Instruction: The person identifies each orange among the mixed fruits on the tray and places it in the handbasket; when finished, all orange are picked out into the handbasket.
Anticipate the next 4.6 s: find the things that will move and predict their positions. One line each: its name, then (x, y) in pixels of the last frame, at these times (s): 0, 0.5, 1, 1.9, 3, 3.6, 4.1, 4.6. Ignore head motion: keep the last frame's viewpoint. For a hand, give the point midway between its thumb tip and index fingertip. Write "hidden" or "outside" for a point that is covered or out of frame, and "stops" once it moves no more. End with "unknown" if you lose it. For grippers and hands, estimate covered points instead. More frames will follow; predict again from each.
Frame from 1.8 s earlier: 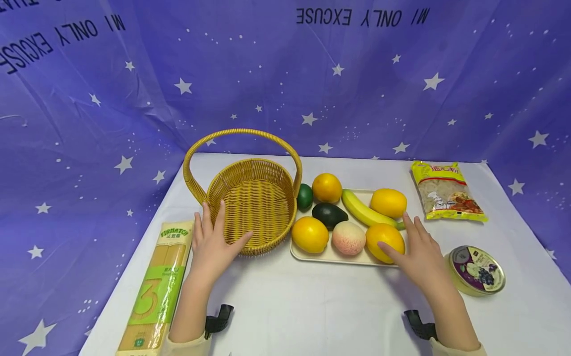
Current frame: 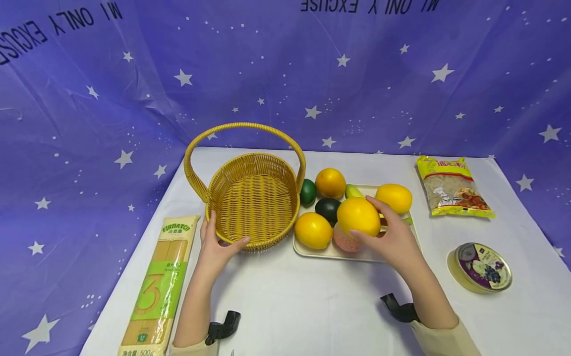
yellow-orange oval citrus fruit: (359, 219) (320, 209) (281, 204) (243, 219) (244, 224) stops
right hand: (358, 214) (317, 205) (275, 202) (236, 217) (241, 221) (281, 199) (364, 171) (412, 182)

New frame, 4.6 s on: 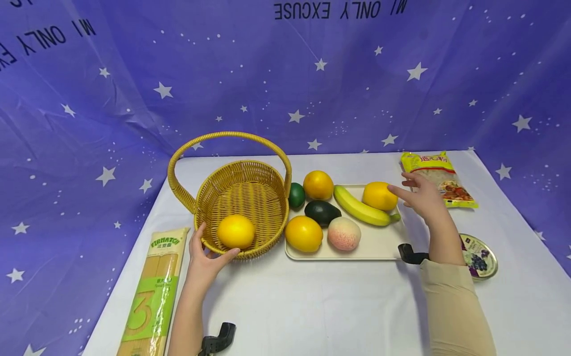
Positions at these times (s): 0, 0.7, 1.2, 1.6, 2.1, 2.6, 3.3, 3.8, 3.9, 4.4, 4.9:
yellow-orange oval citrus fruit: (380, 197) (377, 196) (375, 196) (377, 195) (362, 188) (318, 199) (271, 212) (260, 223) (260, 223) (257, 231) (255, 232)
right hand: (396, 179) (381, 188) (378, 188) (380, 185) (366, 179) (318, 193) (268, 209) (254, 222) (254, 222) (252, 231) (250, 232)

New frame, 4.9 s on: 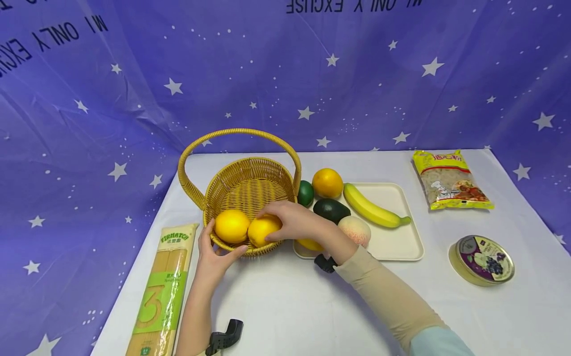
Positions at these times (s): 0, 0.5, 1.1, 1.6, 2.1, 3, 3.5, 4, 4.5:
yellow-orange oval citrus fruit: (309, 244) (309, 244) (309, 244) (309, 244) (310, 236) (308, 236) (308, 237) (311, 234) (311, 225)
right hand: (258, 230) (268, 223) (310, 213) (314, 222) (303, 232) (300, 234) (301, 234) (304, 231) (303, 218)

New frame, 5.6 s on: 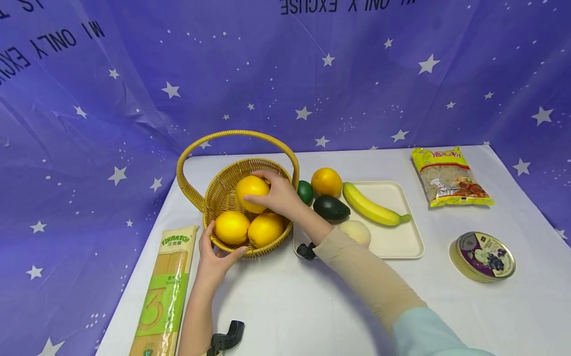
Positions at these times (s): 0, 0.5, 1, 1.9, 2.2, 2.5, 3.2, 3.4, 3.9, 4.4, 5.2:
right hand: (246, 185) (239, 188) (238, 191) (237, 192) (237, 191) (236, 192) (239, 188) (251, 187) (337, 151) (360, 148) (326, 169)

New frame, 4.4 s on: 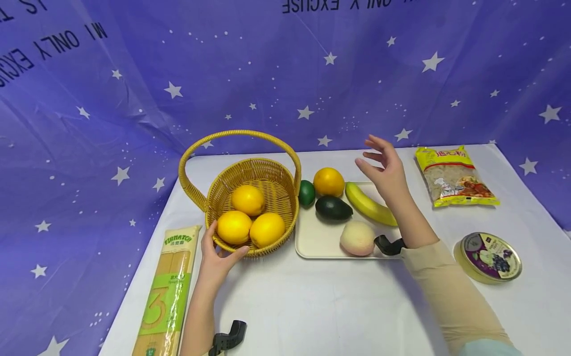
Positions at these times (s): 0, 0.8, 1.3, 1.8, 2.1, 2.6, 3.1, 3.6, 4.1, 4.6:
round orange: (328, 183) (328, 183) (328, 183) (330, 182) (332, 177) (327, 169) (302, 187) (274, 201) (269, 197) (270, 197)
right hand: (362, 147) (328, 169) (323, 175) (326, 175) (329, 169) (326, 163) (299, 181) (267, 198) (262, 195) (262, 196)

